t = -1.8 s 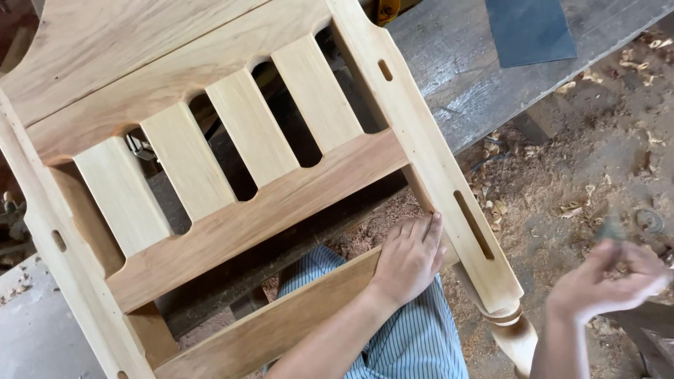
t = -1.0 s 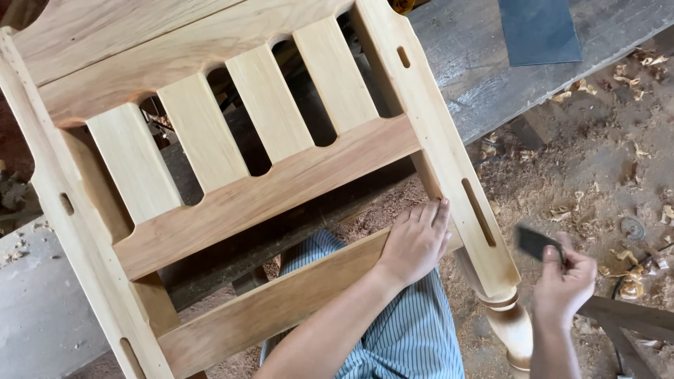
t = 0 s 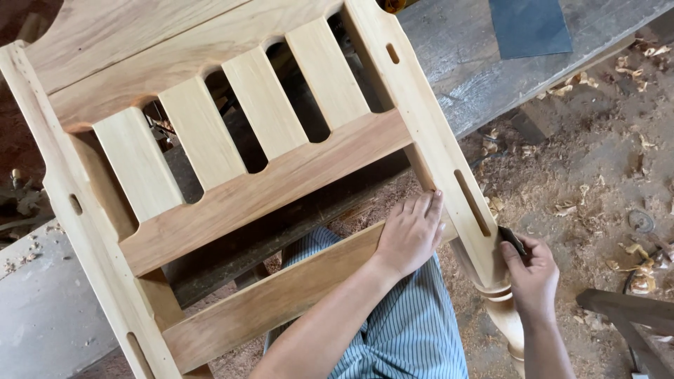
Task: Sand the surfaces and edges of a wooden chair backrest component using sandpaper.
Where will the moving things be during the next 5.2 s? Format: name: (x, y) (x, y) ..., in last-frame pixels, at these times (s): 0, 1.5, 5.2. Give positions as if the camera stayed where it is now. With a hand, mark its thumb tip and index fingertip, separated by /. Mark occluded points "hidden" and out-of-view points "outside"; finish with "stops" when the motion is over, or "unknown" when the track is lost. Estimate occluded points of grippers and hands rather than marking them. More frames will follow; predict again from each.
small folded dark sandpaper piece: (513, 242) (516, 243) (460, 132)
left hand: (442, 222)/(437, 192) (335, 181)/(314, 135) (186, 84)/(162, 63)
right hand: (502, 244)/(507, 239) (508, 239)/(513, 245) (437, 105)/(441, 105)

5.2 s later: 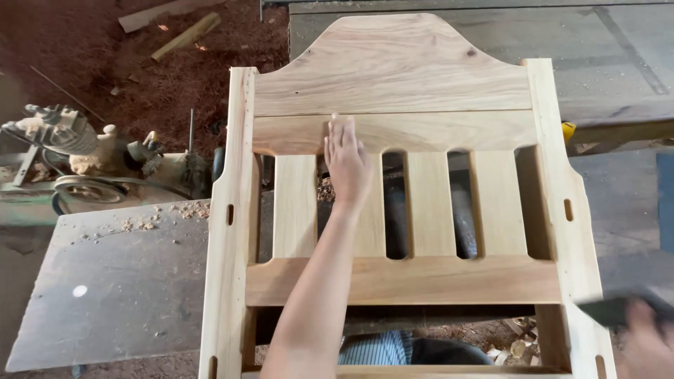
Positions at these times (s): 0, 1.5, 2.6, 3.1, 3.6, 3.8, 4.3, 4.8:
small folded dark sandpaper piece: (621, 311) (401, 143) (380, 150) (427, 85) (380, 146) (386, 143) (392, 148) (489, 118)
left hand: (362, 142)/(351, 119) (352, 176)/(348, 179) (349, 177)/(344, 182) (349, 180)/(345, 182) (353, 184)/(348, 184) (352, 184)/(345, 184) (352, 185)/(347, 184) (368, 198)/(336, 166)
right hand: (603, 272)/(605, 272) (396, 147)/(398, 143) (386, 144)/(388, 148) (413, 84)/(426, 89) (386, 149)/(391, 141) (382, 143)/(392, 136) (385, 148)/(390, 143) (500, 97)/(506, 99)

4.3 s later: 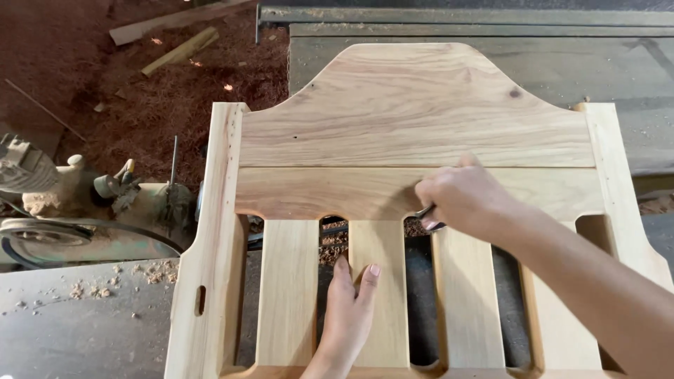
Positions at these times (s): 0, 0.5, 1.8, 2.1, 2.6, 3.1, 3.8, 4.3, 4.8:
small folded dark sandpaper piece: (429, 216) (566, 187) (399, 284) (386, 259) (388, 298) (399, 275) (404, 290) (403, 298) (528, 267)
left hand: (374, 263)/(365, 253) (397, 284)/(354, 240) (330, 278)/(317, 234) (329, 278)/(317, 234) (331, 279)/(318, 233) (333, 279)/(321, 232) (334, 276)/(323, 231) (336, 273)/(325, 230) outside/(418, 333)
right hand: (419, 214)/(427, 210) (587, 163)/(594, 165) (371, 311)/(405, 276) (371, 290)/(399, 256) (370, 321)/(404, 285) (354, 301)/(413, 256) (353, 334)/(418, 276) (349, 327)/(417, 276) (527, 271)/(518, 242)

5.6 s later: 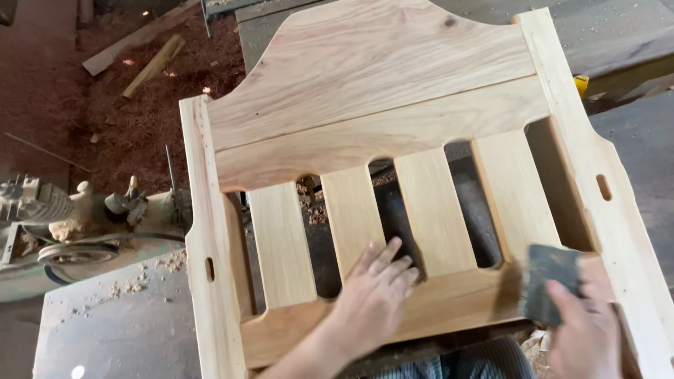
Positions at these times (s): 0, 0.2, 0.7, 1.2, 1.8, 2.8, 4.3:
small folded dark sandpaper piece: (551, 282) (466, 259) (408, 229) (390, 216) hidden hidden hidden
left hand: (414, 296)/(415, 271) (472, 335)/(450, 278) (427, 253)/(386, 216) (390, 218)/(382, 203) (368, 172)/(368, 173) (383, 154)/(371, 170) (406, 164)/(385, 183)
right hand: (556, 284)/(553, 267) (466, 274)/(468, 244) (569, 193)/(596, 172) (547, 187)/(586, 156) (548, 181)/(586, 157) (549, 180)/(589, 156) (547, 181)/(594, 150)

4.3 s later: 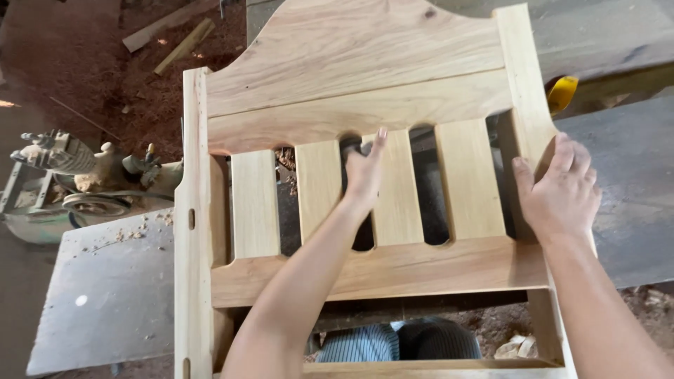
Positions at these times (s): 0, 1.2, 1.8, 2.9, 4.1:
small folded dark sandpaper piece: hidden (388, 210) (385, 215) (368, 154) (373, 191)
left hand: (388, 136)/(374, 155) (412, 214)/(363, 175) (411, 250)/(383, 215) (404, 196)/(365, 160) (413, 230)/(371, 184)

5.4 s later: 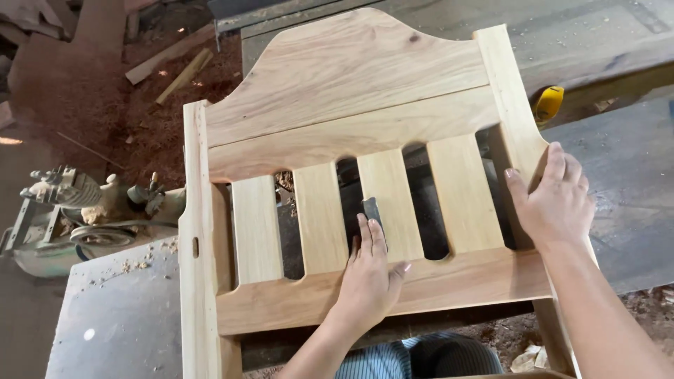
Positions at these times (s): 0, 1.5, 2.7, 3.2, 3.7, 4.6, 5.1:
small folded dark sandpaper piece: (373, 219) (445, 226) (402, 170) (404, 180) (409, 195) (406, 194) (412, 203)
left hand: (409, 257)/(372, 216) (383, 174)/(389, 141) (329, 291)/(305, 245) (331, 290)/(306, 244) (332, 290)/(308, 242) stops
right hand: (510, 175)/(562, 145) (456, 239)/(463, 237) (401, 186)/(406, 172) (392, 201)/(410, 174) (379, 225)/(415, 190) (367, 229)/(415, 186) (372, 240)/(419, 197)

